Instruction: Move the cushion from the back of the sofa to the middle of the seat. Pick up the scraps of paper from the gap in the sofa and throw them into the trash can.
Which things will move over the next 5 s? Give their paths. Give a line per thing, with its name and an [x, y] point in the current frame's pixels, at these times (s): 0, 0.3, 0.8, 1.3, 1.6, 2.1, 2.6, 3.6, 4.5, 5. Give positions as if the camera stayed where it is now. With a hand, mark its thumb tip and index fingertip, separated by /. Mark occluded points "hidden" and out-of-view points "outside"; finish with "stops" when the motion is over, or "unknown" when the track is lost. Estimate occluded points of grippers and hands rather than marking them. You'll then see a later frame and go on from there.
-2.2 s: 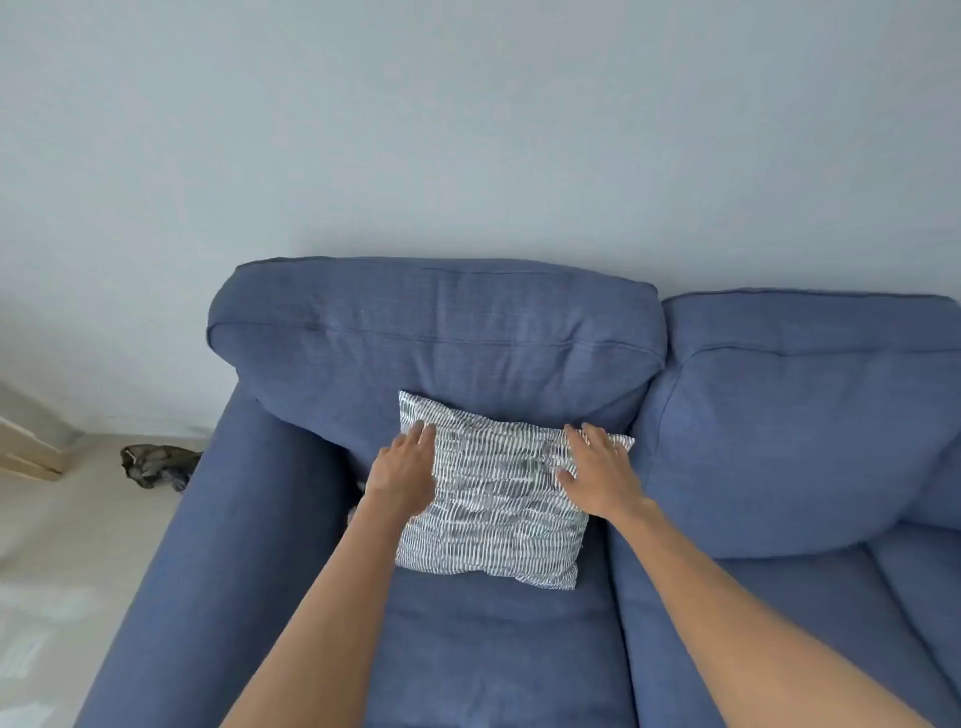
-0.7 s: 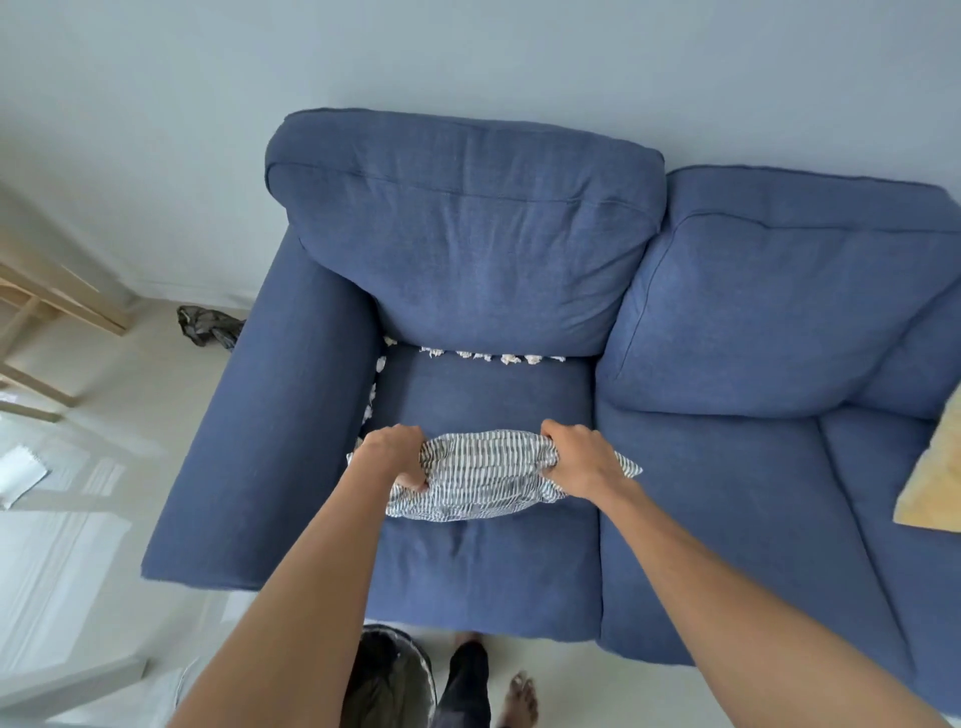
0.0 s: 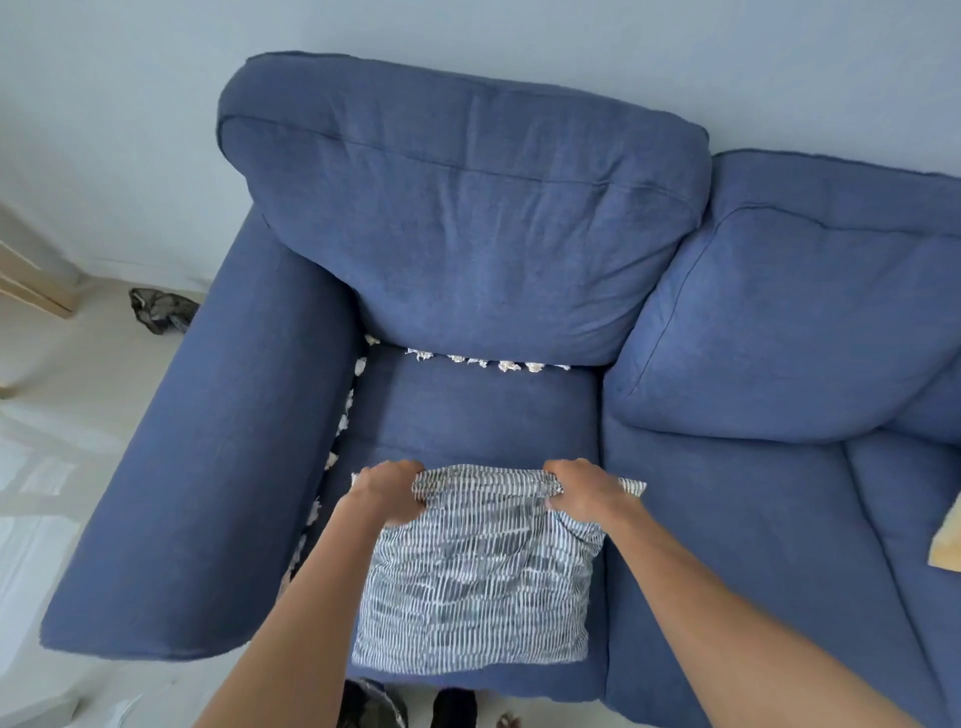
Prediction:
striped cushion: [480, 567] [488, 534] [488, 503] stops
crumpled paper scrap: [509, 365] [509, 365] [509, 365] [509, 365] [511, 368] [470, 368] [319, 496] outside outside outside
crumpled paper scrap: [563, 366] [563, 366] [563, 366] [563, 366] [561, 367] [551, 373] [510, 455] outside outside outside
left hand: [422, 501]/[422, 466] [431, 449]/[442, 429] [518, 385]/[515, 379] [526, 365]/[509, 375] [513, 364]/[510, 372] [472, 365]/[463, 366] [322, 494]/[315, 499] outside outside outside
right hand: [547, 499]/[547, 465] [528, 463]/[528, 448] [572, 395]/[575, 391] [559, 363]/[566, 370] [563, 365]/[568, 366] [555, 374]/[555, 375] [518, 457]/[520, 459] outside outside outside

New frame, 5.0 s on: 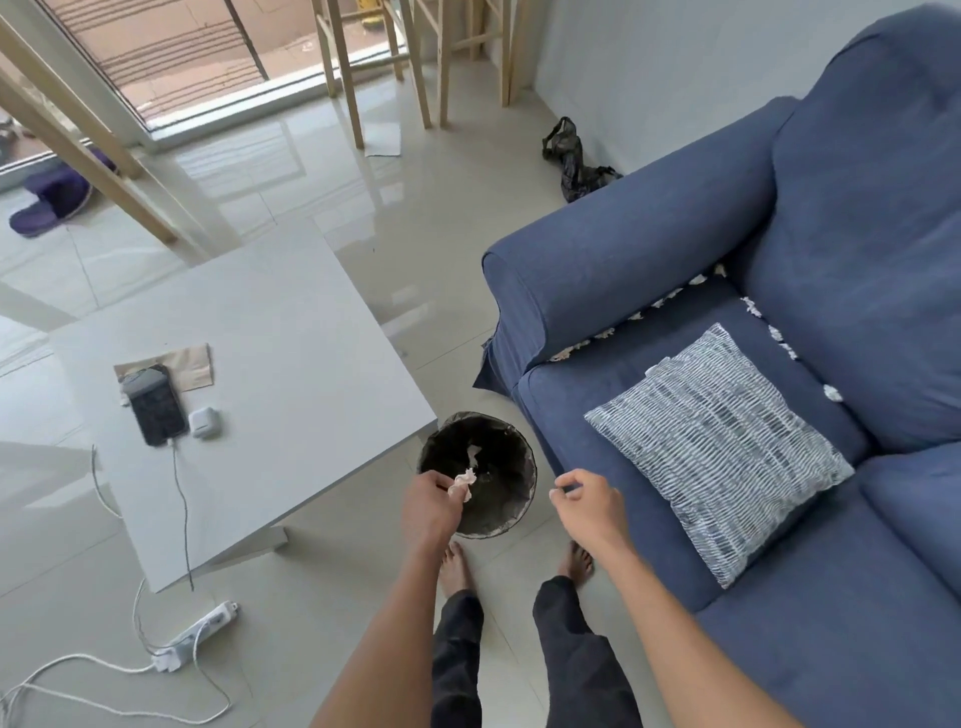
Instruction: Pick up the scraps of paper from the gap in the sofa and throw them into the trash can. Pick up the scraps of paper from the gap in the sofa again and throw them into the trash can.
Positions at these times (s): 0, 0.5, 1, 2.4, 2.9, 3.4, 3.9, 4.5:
crumpled paper scrap: [464, 482] [476, 462] [497, 476] hidden hidden hidden hidden hidden
crumpled paper scrap: [788, 350] [788, 350] [788, 350] [788, 350] [788, 350] [789, 355] [811, 340] [560, 463]
crumpled paper scrap: [832, 393] [832, 393] [832, 393] [832, 393] [832, 393] [834, 395] [900, 393] [666, 455]
left hand: [462, 483]/[457, 488] [483, 488]/[463, 484] [490, 470]/[470, 463] [809, 350]/[793, 342] [801, 359]/[781, 357] [795, 355]/[788, 356] [819, 343]/[813, 343] [576, 456]/[563, 469]
right hand: [553, 490]/[552, 486] [544, 496]/[544, 492] [585, 463]/[591, 456] [850, 404]/[855, 411] [829, 386]/[829, 399] [831, 389]/[829, 399] [900, 390]/[915, 388] [675, 452]/[690, 454]

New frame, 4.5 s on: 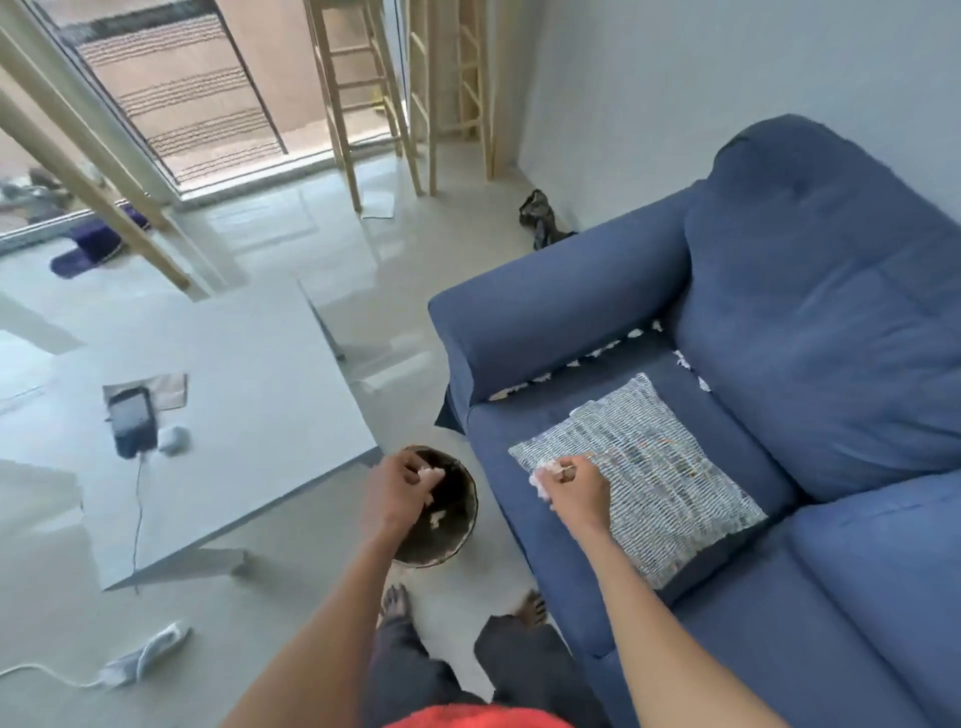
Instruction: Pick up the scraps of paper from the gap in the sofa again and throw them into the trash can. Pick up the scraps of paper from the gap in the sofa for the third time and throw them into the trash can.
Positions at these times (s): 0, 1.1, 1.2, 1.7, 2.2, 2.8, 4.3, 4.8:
crumpled paper scrap: [429, 474] [324, 518] [337, 515] [394, 508] [412, 498] hidden hidden hidden
crumpled paper scrap: [544, 479] [399, 503] [399, 503] [399, 503] hidden hidden hidden hidden
left hand: [443, 468]/[431, 479] [328, 511]/[320, 522] [341, 507]/[337, 512] [395, 506]/[390, 507] [391, 495]/[384, 488] [608, 431]/[587, 411] [690, 367]/[675, 353] [684, 359]/[673, 360]
right hand: [538, 473]/[552, 475] [432, 520]/[427, 507] [436, 515]/[430, 503] [459, 521]/[451, 510] [480, 511]/[489, 499] [701, 467]/[714, 457] [701, 386]/[696, 390] [702, 394]/[699, 394]

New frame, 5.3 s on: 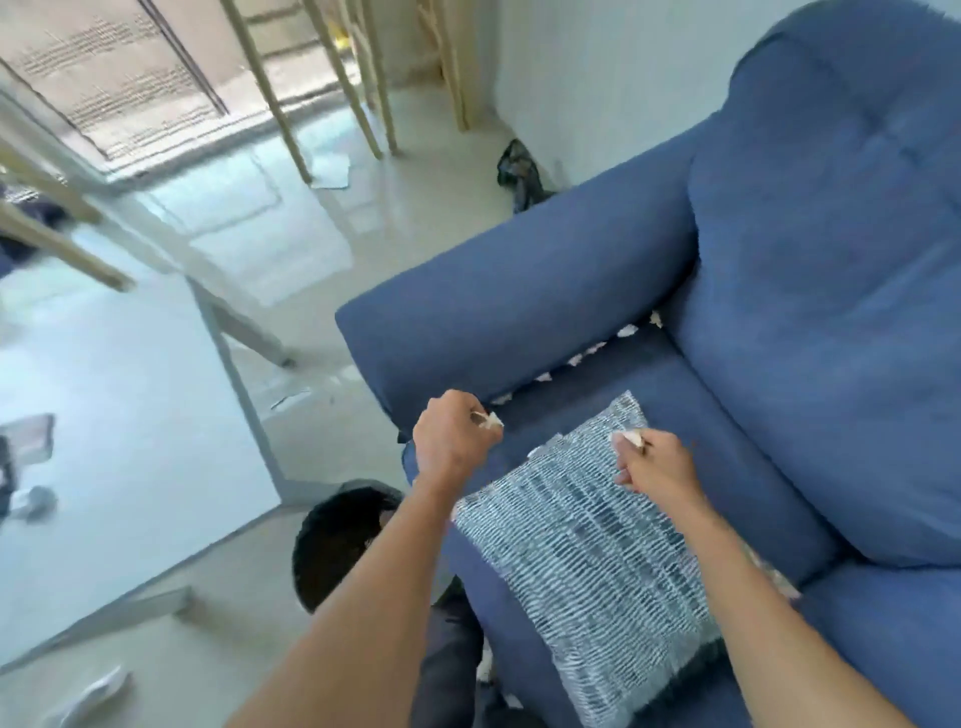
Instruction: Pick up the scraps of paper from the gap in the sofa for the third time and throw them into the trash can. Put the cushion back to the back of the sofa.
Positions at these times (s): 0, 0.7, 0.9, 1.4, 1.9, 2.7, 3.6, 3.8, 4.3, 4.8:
crumpled paper scrap: [488, 422] outside outside outside outside [208, 673] [262, 645] [262, 645] hidden hidden
crumpled paper scrap: [631, 438] [258, 656] [224, 663] [231, 656] [241, 651] hidden hidden hidden hidden hidden
left hand: [490, 425]/[481, 432] outside outside outside outside [191, 675]/[191, 682] [202, 687]/[210, 681] outside/[132, 721] outside/[215, 705] [447, 651]/[427, 607]
right hand: [619, 441]/[619, 457] [269, 661]/[277, 670] [231, 661]/[243, 655] [247, 649]/[255, 650] [250, 655]/[263, 621] [305, 628]/[310, 603] [290, 646]/[305, 615] [246, 674]/[274, 632] [343, 698]/[380, 640] [617, 669]/[625, 622]

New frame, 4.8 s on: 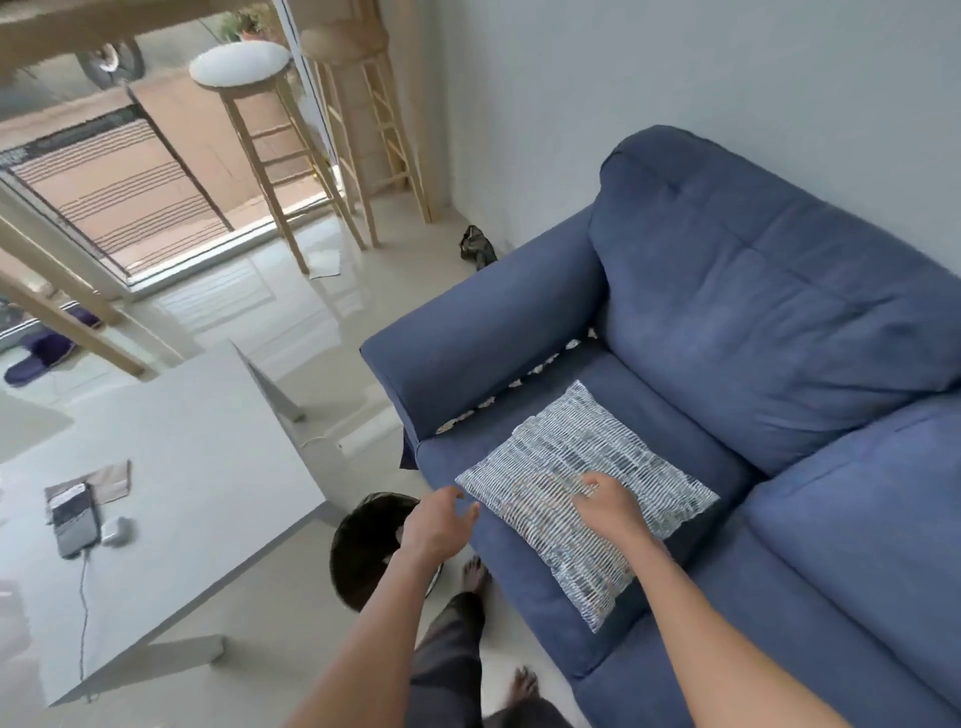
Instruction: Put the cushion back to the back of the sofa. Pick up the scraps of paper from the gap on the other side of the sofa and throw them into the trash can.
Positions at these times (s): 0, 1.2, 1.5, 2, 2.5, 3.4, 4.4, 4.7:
striped cushion: [583, 495] [570, 505] [585, 499] [676, 395] [685, 400] [700, 387] stops
left hand: [477, 501]/[460, 491] [566, 440]/[537, 407] [567, 443]/[556, 428] [637, 340]/[627, 321] [652, 336]/[643, 319] [587, 331]/[576, 313] [539, 377]/[534, 379] [533, 374]/[533, 371]
right hand: [578, 496]/[582, 479] [629, 478]/[681, 525] [642, 489]/[686, 522] [728, 402]/[776, 419] [743, 405]/[783, 419] [675, 360]/[693, 347] [594, 351]/[590, 332] [598, 344]/[595, 335]

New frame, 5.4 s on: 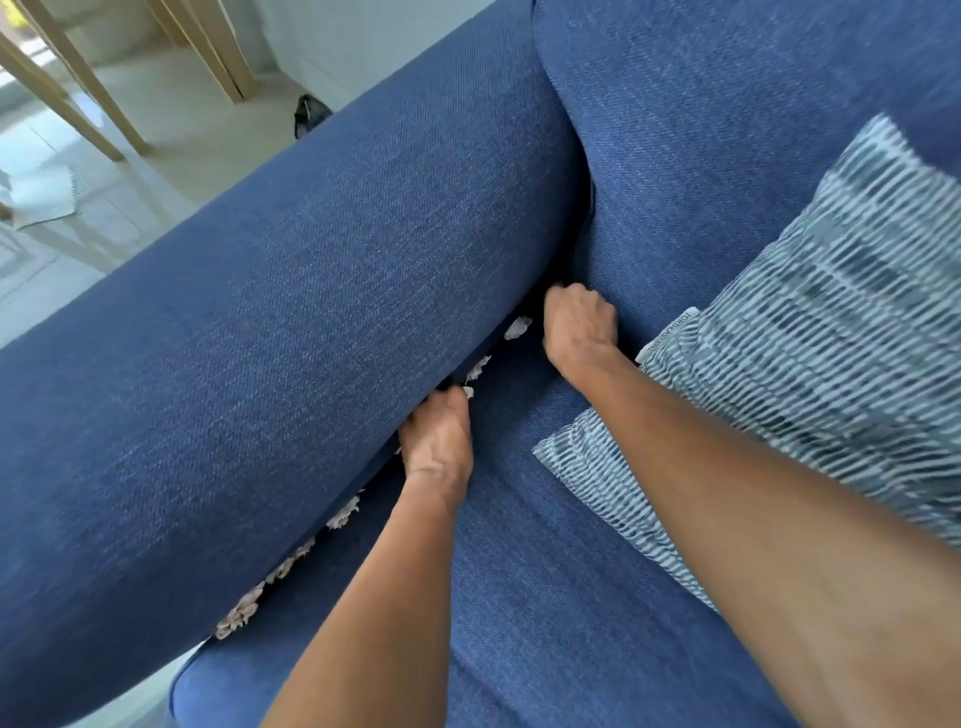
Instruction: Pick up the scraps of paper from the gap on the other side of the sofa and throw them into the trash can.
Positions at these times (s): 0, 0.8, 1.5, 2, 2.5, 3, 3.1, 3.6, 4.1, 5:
crumpled paper scrap: [467, 392] [315, 694] outside outside outside hidden hidden hidden hidden hidden
crumpled paper scrap: [556, 288] [424, 578] outside outside outside hidden hidden hidden hidden hidden
left hand: [444, 413]/[445, 403] outside outside outside outside outside outside/[171, 706] [252, 631]/[235, 645] [240, 613]/[235, 639] [219, 656]/[229, 645]
right hand: [573, 319]/[565, 305] [436, 568]/[442, 548] outside outside outside [377, 647]/[376, 640] [433, 594]/[431, 586] [486, 427]/[503, 402] [460, 394]/[490, 375] [471, 409]/[483, 390]

